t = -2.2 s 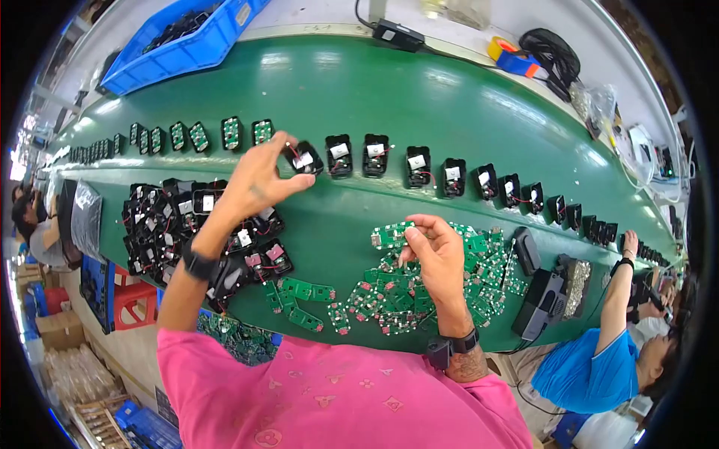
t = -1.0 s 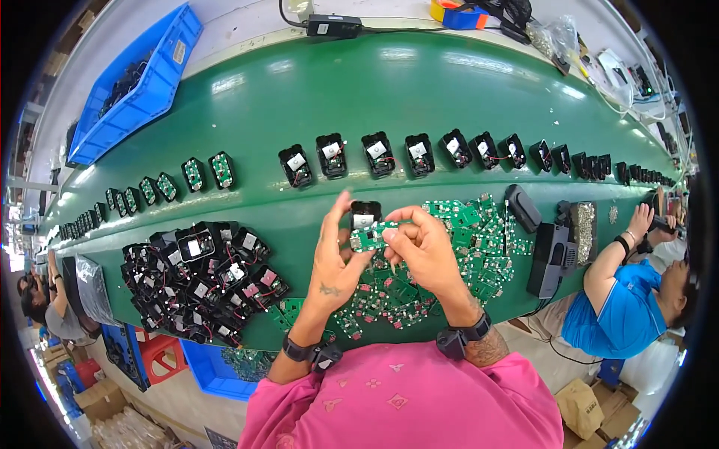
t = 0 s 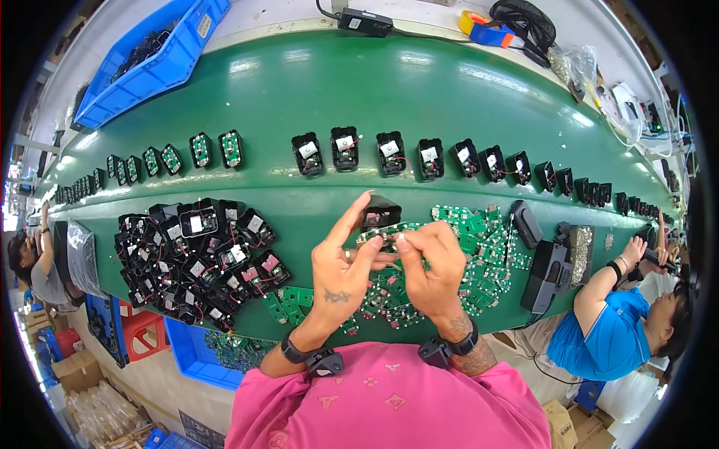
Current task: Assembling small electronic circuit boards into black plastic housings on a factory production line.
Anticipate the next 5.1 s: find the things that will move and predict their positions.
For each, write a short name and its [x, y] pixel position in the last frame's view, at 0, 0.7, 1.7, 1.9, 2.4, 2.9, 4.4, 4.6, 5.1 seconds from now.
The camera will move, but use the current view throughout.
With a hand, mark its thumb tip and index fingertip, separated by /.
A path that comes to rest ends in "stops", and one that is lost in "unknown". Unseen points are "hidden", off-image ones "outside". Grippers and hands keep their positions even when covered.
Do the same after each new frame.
black plastic housing: [380, 214] [393, 222] [359, 207] [366, 221] [380, 229] [424, 212] [239, 174] [248, 155] [252, 152]
black plastic housing: [307, 154] [307, 154] [307, 154] [307, 154] [307, 154] [307, 154] [307, 154] [307, 154] [283, 155]
small green circuit board: [384, 233] [394, 242] [361, 220] [374, 226] [399, 237] [416, 235] [237, 174] [248, 154] [251, 150]
small green circuit board: hidden hidden hidden hidden hidden hidden [319, 298] [315, 291] [307, 273]
left hand: [377, 239]/[363, 195] [380, 245]/[372, 201] [364, 225]/[354, 185] [379, 245]/[378, 192] [391, 252]/[400, 202] [378, 234]/[393, 193] [243, 145]/[241, 131] [246, 140]/[245, 127] [275, 179]/[278, 123]
right hand: [402, 242]/[403, 237] [399, 256]/[401, 258] [390, 226]/[395, 225] [391, 224]/[394, 230] [414, 223]/[411, 234] [405, 235]/[412, 248] [304, 232]/[310, 204] [306, 300]/[309, 281] [318, 278]/[318, 267]

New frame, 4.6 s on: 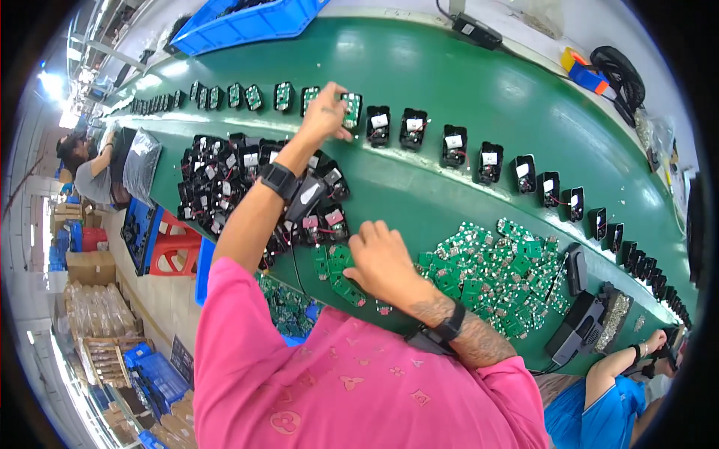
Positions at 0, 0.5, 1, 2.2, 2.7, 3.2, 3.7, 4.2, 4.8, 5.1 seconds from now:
black plastic housing: [351, 110] [336, 111] stops
black plastic housing: [379, 126] [379, 124] [415, 210] [433, 217] [442, 204] [459, 212] [460, 204] [463, 208] [458, 206] [457, 214]
small green circuit board: [351, 109] [336, 109] stops
small green circuit board: [367, 259] [365, 239] [412, 239] [450, 209] [432, 217] [447, 223] [456, 218] [459, 224] [461, 218] [466, 220]
left hand: [345, 105]/[346, 94] [362, 148]/[379, 99] [404, 253]/[422, 190] [432, 221]/[427, 229] [438, 233]/[428, 180] [448, 240]/[452, 195] [444, 228]/[453, 182] [446, 237]/[466, 191] [442, 233]/[463, 190] [451, 239]/[459, 192]
right hand: [352, 267]/[362, 250] [373, 249]/[377, 240] [414, 245]/[410, 242] [452, 221]/[451, 208] [451, 227]/[443, 210] [451, 226]/[446, 214] [462, 233]/[466, 232] [461, 242]/[465, 242] [458, 236]/[462, 237] [473, 227]/[477, 225]

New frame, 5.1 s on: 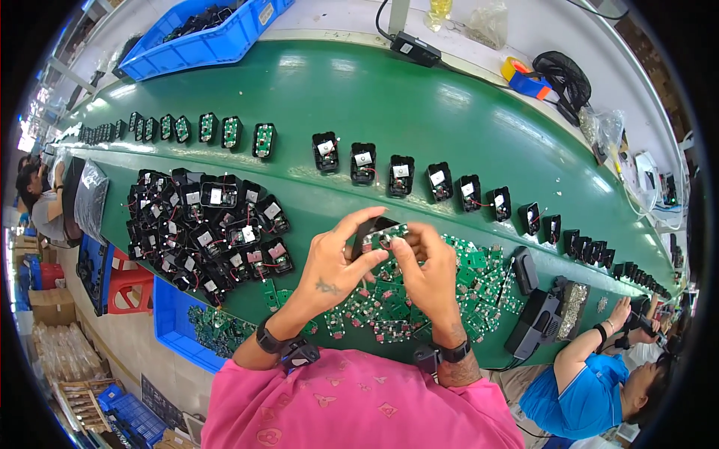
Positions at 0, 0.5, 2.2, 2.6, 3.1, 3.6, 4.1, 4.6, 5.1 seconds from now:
black plastic housing: [374, 235] [391, 235] [370, 224] [271, 184] [263, 146] [309, 147] [299, 149] stops
black plastic housing: [325, 152] [325, 152] [325, 152] [325, 152] [302, 150] [328, 249] [335, 247] [354, 253] [364, 258]
small green circuit board: [385, 238] [395, 248] [371, 222] [262, 185] [263, 146] [309, 147] [299, 147] stops
small green circuit board: hidden hidden hidden [321, 295] [321, 295] [321, 295] [351, 290] [382, 284] [399, 266]
left hand: [375, 256]/[378, 211] [381, 259]/[392, 214] [357, 222]/[354, 206] [254, 183]/[268, 179] [253, 140]/[257, 138] [305, 135]/[309, 130] [316, 263]/[352, 210] [356, 267]/[357, 232] [379, 279]/[385, 269]
right hand: [395, 242]/[400, 240] [399, 251]/[401, 264] [369, 227]/[368, 200] [326, 167]/[328, 123] [311, 171]/[306, 127] [337, 265]/[315, 225] [327, 308]/[310, 285] [392, 294]/[388, 277] [417, 255]/[414, 261]

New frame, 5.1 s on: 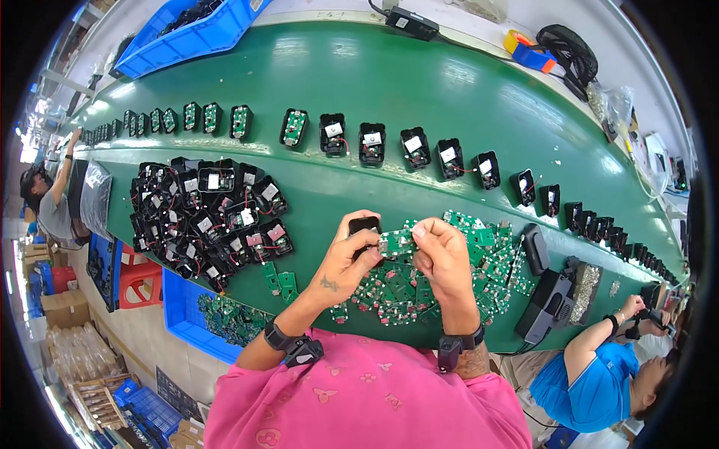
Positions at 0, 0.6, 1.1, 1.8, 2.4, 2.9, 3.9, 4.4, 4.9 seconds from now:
black plastic housing: [364, 233] [376, 223] [380, 221] [378, 220] [402, 210] [404, 211] [394, 206] [406, 207] [416, 208]
small green circuit board: [398, 241] [381, 236] [388, 232] [384, 235] [404, 226] [404, 229] [400, 221] [408, 227] [410, 230]
left hand: [378, 255]/[385, 244] [386, 255]/[380, 204] [382, 235]/[377, 200] [384, 238]/[383, 202] [392, 235]/[392, 186] [398, 238]/[394, 187] [391, 231]/[392, 191] [399, 240]/[413, 196] [391, 227]/[415, 192]
right hand: [416, 229]/[413, 236] [396, 228]/[398, 233] [391, 234]/[397, 221] [389, 231]/[392, 227] [407, 242]/[411, 241] [413, 245]/[415, 246] [401, 239]/[408, 239] [419, 229]/[420, 240] [416, 233]/[417, 253]

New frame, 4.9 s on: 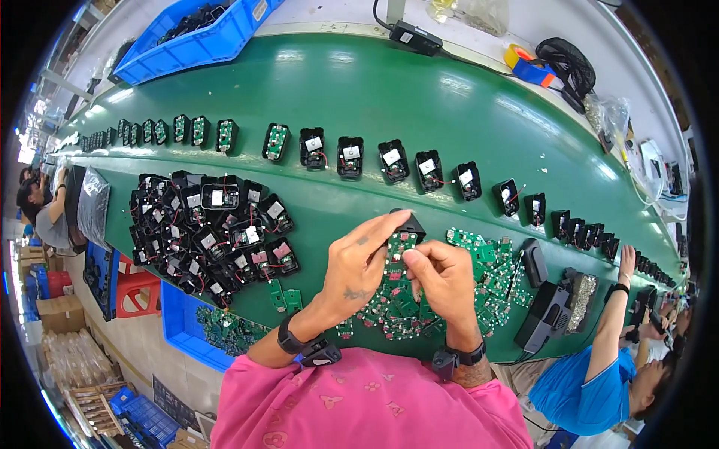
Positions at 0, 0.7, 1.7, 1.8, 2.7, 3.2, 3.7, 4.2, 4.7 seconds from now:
black plastic housing: [406, 228] [397, 228] [360, 213] [351, 209] [294, 159] [268, 138] stops
black plastic housing: [312, 148] [312, 148] [312, 148] [312, 148] [312, 148] [310, 146] [297, 155] [353, 236] [388, 241]
small green circuit board: [400, 249] [397, 227] [359, 210] [350, 206] [293, 157] [268, 136] stops
small green circuit board: hidden hidden hidden hidden hidden [366, 244] [386, 242] [388, 261] [424, 262]
left hand: [381, 244]/[405, 211] [387, 229]/[391, 208] [349, 212]/[353, 195] [337, 205]/[341, 187] [314, 160]/[311, 111] [308, 175]/[316, 119] [312, 184]/[315, 133] [356, 266]/[365, 249] [403, 263]/[403, 257]
right hand: [406, 251]/[407, 270] [400, 233]/[409, 204] [364, 221]/[365, 191] [356, 221]/[355, 191] [307, 334]/[282, 307] [356, 294]/[353, 256] [372, 282]/[375, 244] [413, 247]/[408, 236] [445, 258]/[439, 251]

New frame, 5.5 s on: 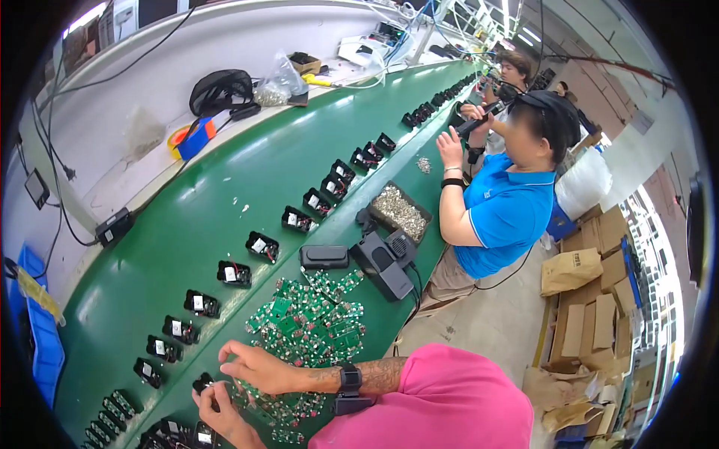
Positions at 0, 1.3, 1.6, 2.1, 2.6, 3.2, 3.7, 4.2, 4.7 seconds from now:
black plastic housing: [206, 387] [208, 384] [202, 377] [211, 376] [223, 368] [192, 370] [198, 389] [214, 401] [215, 408]
small green circuit board: hidden [232, 376] [234, 369] [235, 373] [236, 372] [217, 366] [226, 382] [236, 388] [240, 397]
left hand: [217, 384]/[221, 388] [239, 381]/[231, 375] [247, 382]/[218, 363] [250, 381]/[204, 352] [247, 376]/[220, 352] [226, 375]/[197, 359] [233, 394]/[205, 372] [243, 399]/[216, 380] [248, 404]/[216, 384]
right hand: [224, 370]/[223, 365] [228, 363]/[227, 361] [234, 361]/[235, 360] [238, 359]/[234, 351] [244, 370]/[231, 370] [230, 362]/[228, 359] [241, 383]/[243, 381] [248, 390]/[250, 386] [246, 393]/[241, 387]

